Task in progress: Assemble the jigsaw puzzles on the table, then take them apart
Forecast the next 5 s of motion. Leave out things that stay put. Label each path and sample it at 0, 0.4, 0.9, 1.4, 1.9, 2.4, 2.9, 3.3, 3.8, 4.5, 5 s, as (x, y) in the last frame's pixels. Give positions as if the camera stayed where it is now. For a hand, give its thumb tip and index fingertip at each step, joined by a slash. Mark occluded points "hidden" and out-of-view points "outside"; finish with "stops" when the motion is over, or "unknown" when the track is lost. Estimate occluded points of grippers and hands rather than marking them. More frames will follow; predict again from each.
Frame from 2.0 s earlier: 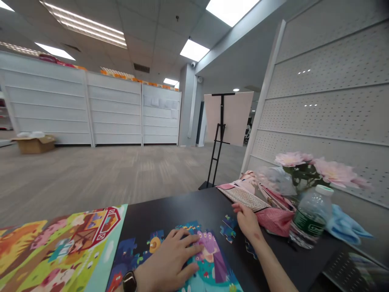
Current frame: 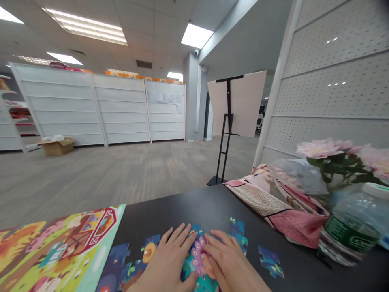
blue jigsaw piece: (240, 241) (240, 241) (240, 241) (238, 241) (235, 239) (206, 250) (168, 234) (164, 234) hidden hidden hidden
blue jigsaw piece: (270, 261) (270, 261) (270, 261) (270, 261) (270, 261) (270, 261) (270, 261) (270, 261) (262, 254) (237, 239) (137, 238)
left hand: (197, 273)/(199, 236) (195, 275)/(199, 240) (193, 273)/(202, 256) (192, 275)/(206, 260) (194, 275)/(207, 262) (195, 258)/(202, 241) (169, 234)/(167, 231) (170, 237)/(169, 234) (169, 255)/(168, 253) (186, 227)/(183, 234) (150, 238)/(151, 231)
right hand: (209, 260)/(197, 249) (203, 259)/(199, 240) (209, 250)/(202, 238) (249, 229)/(243, 234) (241, 245)/(237, 238) (211, 244)/(209, 248) (213, 243)/(209, 248) (216, 243)/(210, 247) (269, 250)/(259, 235) (242, 242)/(238, 233) (214, 245)/(211, 231)

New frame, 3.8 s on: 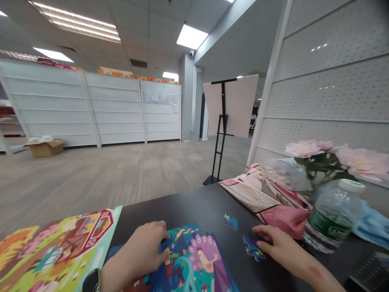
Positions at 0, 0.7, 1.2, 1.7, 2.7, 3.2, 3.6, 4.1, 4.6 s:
dark blue peacock jigsaw puzzle: (173, 272) (173, 272) (173, 272) (173, 272) (173, 272) (173, 272) (173, 272) (171, 270) (193, 251)
farm jigsaw puzzle with red barn: (64, 253) (64, 253) (64, 253) (64, 253) (64, 253) (64, 253) (64, 253) (64, 253) outside
blue jigsaw piece: (253, 247) (231, 235) (130, 242) (119, 254) hidden hidden hidden hidden hidden
blue jigsaw piece: (230, 221) (230, 221) (230, 221) (230, 221) (225, 216) (206, 221) (202, 224) hidden hidden
left hand: (167, 253)/(166, 251) (183, 225)/(180, 232) (148, 237)/(149, 231) (136, 244)/(142, 234) (133, 253)/(132, 254) outside/(139, 250) outside/(139, 250) (145, 273)/(143, 238) outside
right hand: (260, 243)/(252, 230) (236, 236)/(232, 229) (210, 240)/(207, 228) (209, 244)/(206, 241) (225, 223)/(223, 213) (206, 221)/(202, 215) (203, 228)/(197, 225) (194, 260)/(189, 240) (195, 286)/(201, 245)

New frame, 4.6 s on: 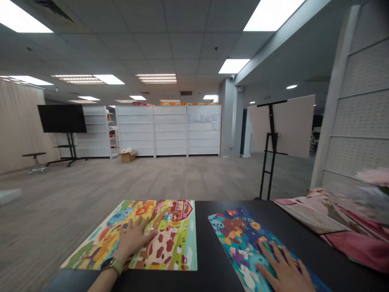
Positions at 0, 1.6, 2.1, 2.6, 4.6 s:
dark blue peacock jigsaw puzzle: (252, 246) (267, 245) stops
farm jigsaw puzzle with red barn: (170, 233) (201, 247) (201, 247) (201, 247) (205, 235)
yellow safari jigsaw puzzle: (112, 233) (146, 246) stops

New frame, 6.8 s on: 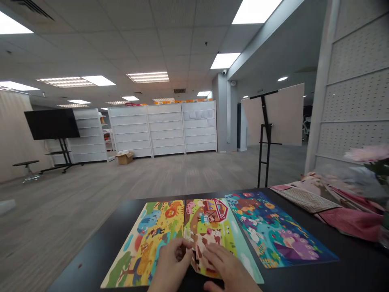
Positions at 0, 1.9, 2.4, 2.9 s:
farm jigsaw puzzle with red barn: (216, 231) (214, 241) (216, 242) (218, 242)
left hand: (191, 247)/(191, 250) (223, 284)/(227, 262) outside/(224, 269) (225, 290)/(221, 254)

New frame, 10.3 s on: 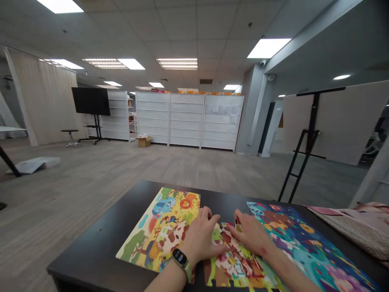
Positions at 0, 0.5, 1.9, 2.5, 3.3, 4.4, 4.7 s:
farm jigsaw puzzle with red barn: (237, 260) (237, 257) (236, 264) (236, 265) (235, 272) (234, 268) (235, 268)
left hand: (228, 250)/(222, 220) (226, 246)/(217, 229) (235, 263)/(224, 220) (215, 233)/(221, 218) (236, 272)/(230, 228) outside/(234, 237) (234, 288)/(235, 245)
right hand: (228, 223)/(236, 224) (243, 209)/(249, 220) (252, 202)/(252, 213) (264, 207)/(266, 220) (233, 236)/(242, 241) (239, 221)/(255, 239) (239, 217)/(243, 230)

